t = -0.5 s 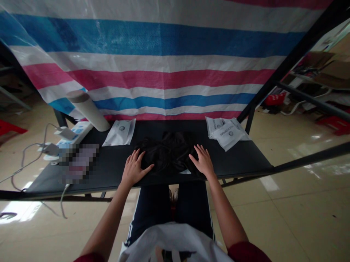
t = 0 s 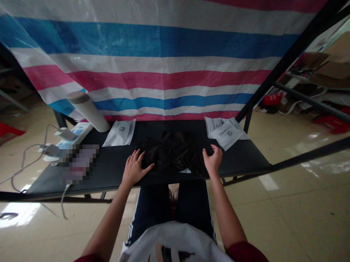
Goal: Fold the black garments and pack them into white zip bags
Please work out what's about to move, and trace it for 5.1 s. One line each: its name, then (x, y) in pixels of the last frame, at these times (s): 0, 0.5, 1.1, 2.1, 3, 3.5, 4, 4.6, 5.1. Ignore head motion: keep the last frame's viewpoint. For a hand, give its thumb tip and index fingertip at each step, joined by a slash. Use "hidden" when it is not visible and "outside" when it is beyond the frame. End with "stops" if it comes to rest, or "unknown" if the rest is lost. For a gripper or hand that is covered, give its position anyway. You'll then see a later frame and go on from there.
black garment: (167, 153) (167, 153) (169, 152) (181, 150) (172, 162) (170, 162) (171, 153) (170, 153) (173, 161)
white zip bag with logo: (229, 134) (230, 134) (228, 127) stops
left hand: (153, 165)/(145, 152) (153, 164)/(145, 152) (153, 165)/(146, 152) (177, 151)/(177, 142) (152, 188)/(161, 177) (153, 183)/(159, 180) (155, 159)/(151, 161) (157, 157)/(154, 154) (151, 163)/(155, 163)
right hand: (204, 150)/(211, 145) (230, 140)/(234, 140) (229, 124)/(231, 124) (223, 147)/(222, 148) (195, 182)/(188, 173) (192, 171)/(189, 170) (189, 157)/(190, 154) (188, 155)/(187, 149) (193, 156)/(190, 156)

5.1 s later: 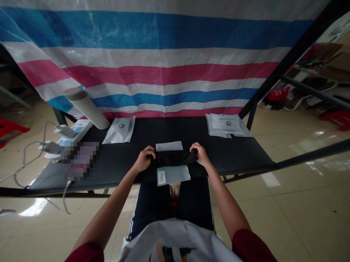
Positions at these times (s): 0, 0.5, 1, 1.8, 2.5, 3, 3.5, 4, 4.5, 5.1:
black garment: (173, 158) (172, 159) (173, 150) (174, 158) (173, 157) (174, 154) (173, 150) (172, 147) (174, 155) (178, 162)
left hand: (151, 160)/(155, 160) (155, 158)/(155, 163) (158, 152)/(156, 148) (172, 182)/(175, 170) (168, 177)/(173, 168) (171, 164)/(169, 167) (170, 154)/(167, 159) (166, 149)/(170, 157) (167, 151)/(171, 149) (176, 159)/(177, 160)
right hand: (193, 153)/(190, 153) (191, 151)/(190, 154) (191, 146)/(191, 143) (170, 140)/(171, 136) (178, 177)/(175, 169) (175, 164)/(177, 164) (174, 165)/(172, 156) (175, 158)/(173, 152) (174, 164)/(172, 158) (177, 164)/(177, 160)

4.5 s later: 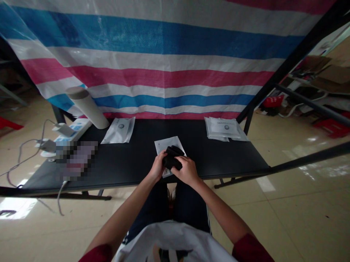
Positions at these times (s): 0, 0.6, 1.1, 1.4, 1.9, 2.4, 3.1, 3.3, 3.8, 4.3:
black garment: (173, 156) (178, 164) (191, 156) (187, 156) (180, 154) (174, 153) (172, 156) (173, 161) (186, 168) hidden
white zip bag with barcode sticker: (170, 154) (170, 154) (169, 157) (170, 157) (174, 157) (174, 157) (172, 157) (173, 163) (188, 169) (246, 159)
left hand: (167, 153)/(170, 151) (176, 161)/(176, 162) (182, 159)/(176, 159) (176, 159)/(177, 162) (180, 159)/(179, 164) (184, 160)/(183, 161) (184, 173)/(185, 175) (187, 180)/(190, 181) (191, 190)/(191, 185) (161, 169)/(162, 166)
right hand: (173, 166)/(172, 159) (177, 166)/(176, 161) (197, 150)/(193, 152) (191, 151)/(186, 153) (183, 149)/(182, 150) (177, 154)/(177, 158) (184, 168)/(188, 169) (183, 157)/(188, 160) (195, 171)/(195, 173) (258, 156)/(267, 153)

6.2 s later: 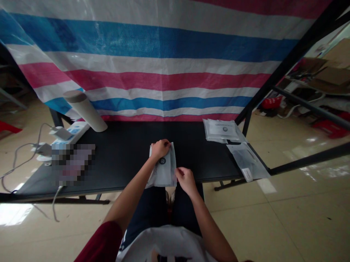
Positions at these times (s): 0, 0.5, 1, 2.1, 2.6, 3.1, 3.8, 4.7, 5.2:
white zip bag with logo: (162, 165) (163, 162) (166, 163) (172, 181) stops
black garment: hidden hidden hidden (170, 157) (169, 152) (170, 161) (165, 156) (163, 157) (167, 158)
left hand: (170, 144)/(169, 145) (166, 150)/(165, 143) (167, 163)/(165, 151) (151, 163)/(151, 152) (152, 159)/(151, 153) (162, 163)/(158, 161) (144, 159)/(142, 151) (133, 154)/(127, 149) (149, 146)/(148, 147)
right hand: (174, 169)/(172, 174) (180, 167)/(176, 168) (170, 161)/(172, 162) (186, 161)/(186, 148) (189, 154)/(190, 152) (183, 158)/(182, 157) (184, 161)/(183, 154) stops

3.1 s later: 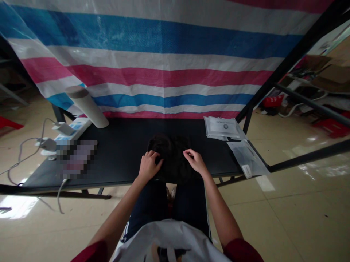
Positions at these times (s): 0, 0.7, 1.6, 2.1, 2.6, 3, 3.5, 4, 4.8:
black garment: (171, 156) (166, 152) (164, 153) (168, 154) (171, 155) (171, 162) (170, 153) stops
left hand: (163, 159)/(159, 156) (146, 155)/(143, 147) (135, 150)/(128, 145) (151, 142)/(149, 143) (162, 176)/(163, 161) (150, 181)/(158, 171) (154, 156)/(151, 155) (156, 147)/(152, 146) (155, 150)/(152, 151)
right hand: (184, 154)/(183, 153) (185, 157)/(184, 150) (185, 159)/(186, 149) (185, 159)/(186, 150) (188, 174)/(187, 161) (197, 178)/(189, 172) (190, 157)/(192, 159) (186, 151)/(189, 145) (188, 151)/(189, 150)

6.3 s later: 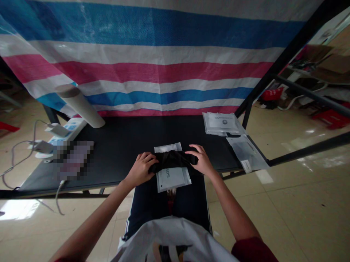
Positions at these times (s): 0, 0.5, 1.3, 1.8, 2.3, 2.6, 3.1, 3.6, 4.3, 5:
white zip bag with logo: (172, 170) (172, 170) (172, 170) (172, 170) (172, 170) (172, 170) (172, 170) (172, 170) (172, 170) (167, 157)
black garment: (173, 160) (166, 162) (168, 146) (172, 163) (171, 160) (171, 156) (172, 151) (166, 150) (172, 155) (197, 155)
left hand: (154, 171)/(159, 164) (151, 165)/(150, 166) (151, 152)/(148, 150) (175, 191)/(170, 172) (168, 185)/(174, 167) (170, 172)/(172, 167) (168, 155)/(164, 162) (161, 149)/(165, 155) (172, 157)/(170, 153) (179, 158)/(172, 156)
right hand: (191, 161)/(185, 155) (188, 173)/(184, 171) (187, 136)/(189, 131) (167, 140)/(166, 133) (178, 188)/(170, 174) (176, 169)/(173, 161) (168, 169)/(166, 156) (169, 162)/(164, 155) (174, 160)/(179, 152) (202, 151)/(199, 148)

